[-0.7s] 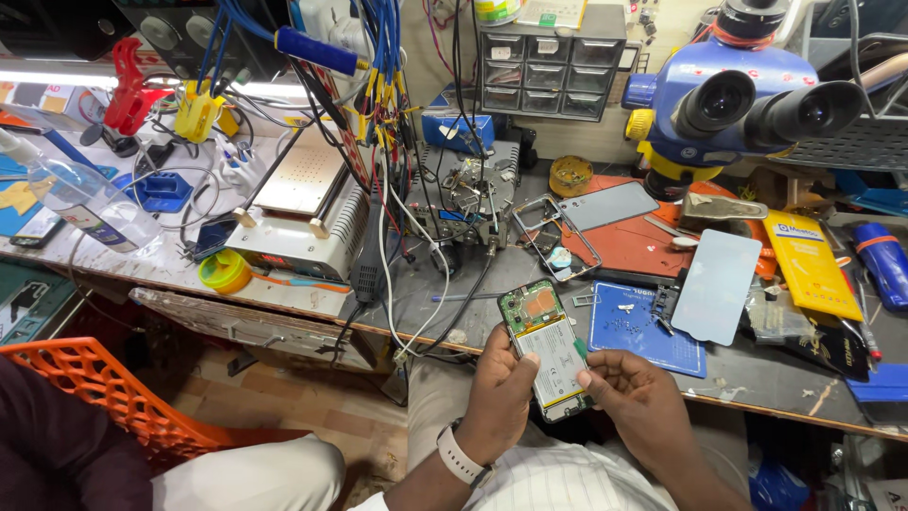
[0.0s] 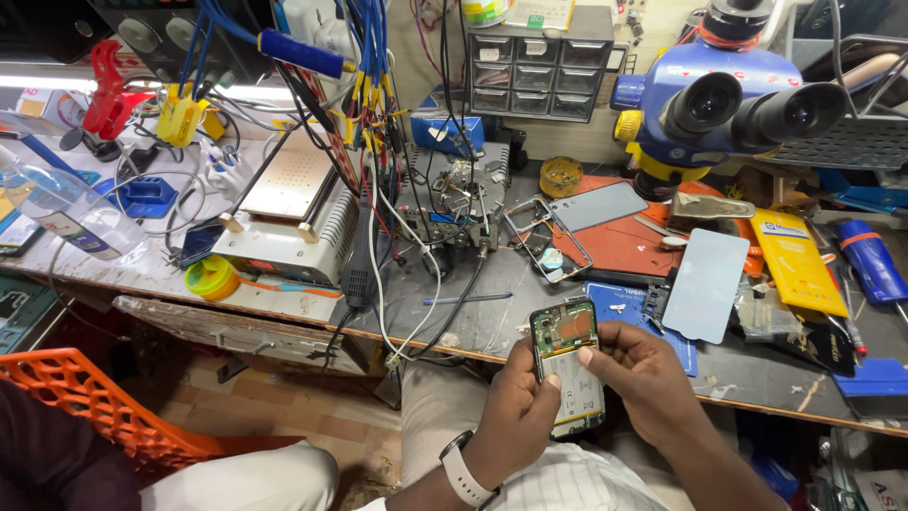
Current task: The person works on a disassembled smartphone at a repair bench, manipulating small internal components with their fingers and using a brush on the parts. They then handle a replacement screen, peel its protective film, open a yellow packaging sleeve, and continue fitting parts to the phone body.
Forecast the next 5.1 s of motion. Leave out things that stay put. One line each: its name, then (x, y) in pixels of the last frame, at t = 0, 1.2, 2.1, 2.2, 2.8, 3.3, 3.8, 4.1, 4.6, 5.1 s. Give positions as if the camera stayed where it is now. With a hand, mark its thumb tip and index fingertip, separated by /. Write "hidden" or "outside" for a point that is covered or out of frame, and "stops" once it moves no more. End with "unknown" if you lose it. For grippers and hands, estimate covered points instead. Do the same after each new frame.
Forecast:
disassembled smartphone with replacement screen: (567, 365) (582, 365) (587, 322) (586, 324) (587, 323) (590, 324) (589, 323) (590, 323) (593, 326) (601, 325)
left hand: (555, 381)/(560, 337) (566, 372)/(574, 329) (599, 352)/(594, 288) (597, 357)/(591, 289) (595, 358)/(589, 288) (597, 361)/(590, 289) (600, 356)/(601, 293) (598, 355)/(599, 293) (602, 360)/(600, 294) (608, 362)/(601, 290)
right hand: (588, 353)/(578, 337) (600, 363)/(593, 344) (610, 337)/(618, 327) (607, 337)/(619, 329) (605, 336)/(616, 330) (608, 337)/(620, 329) (605, 335)/(615, 327) (605, 336)/(615, 328) (610, 340)/(620, 333) (618, 342)/(630, 337)

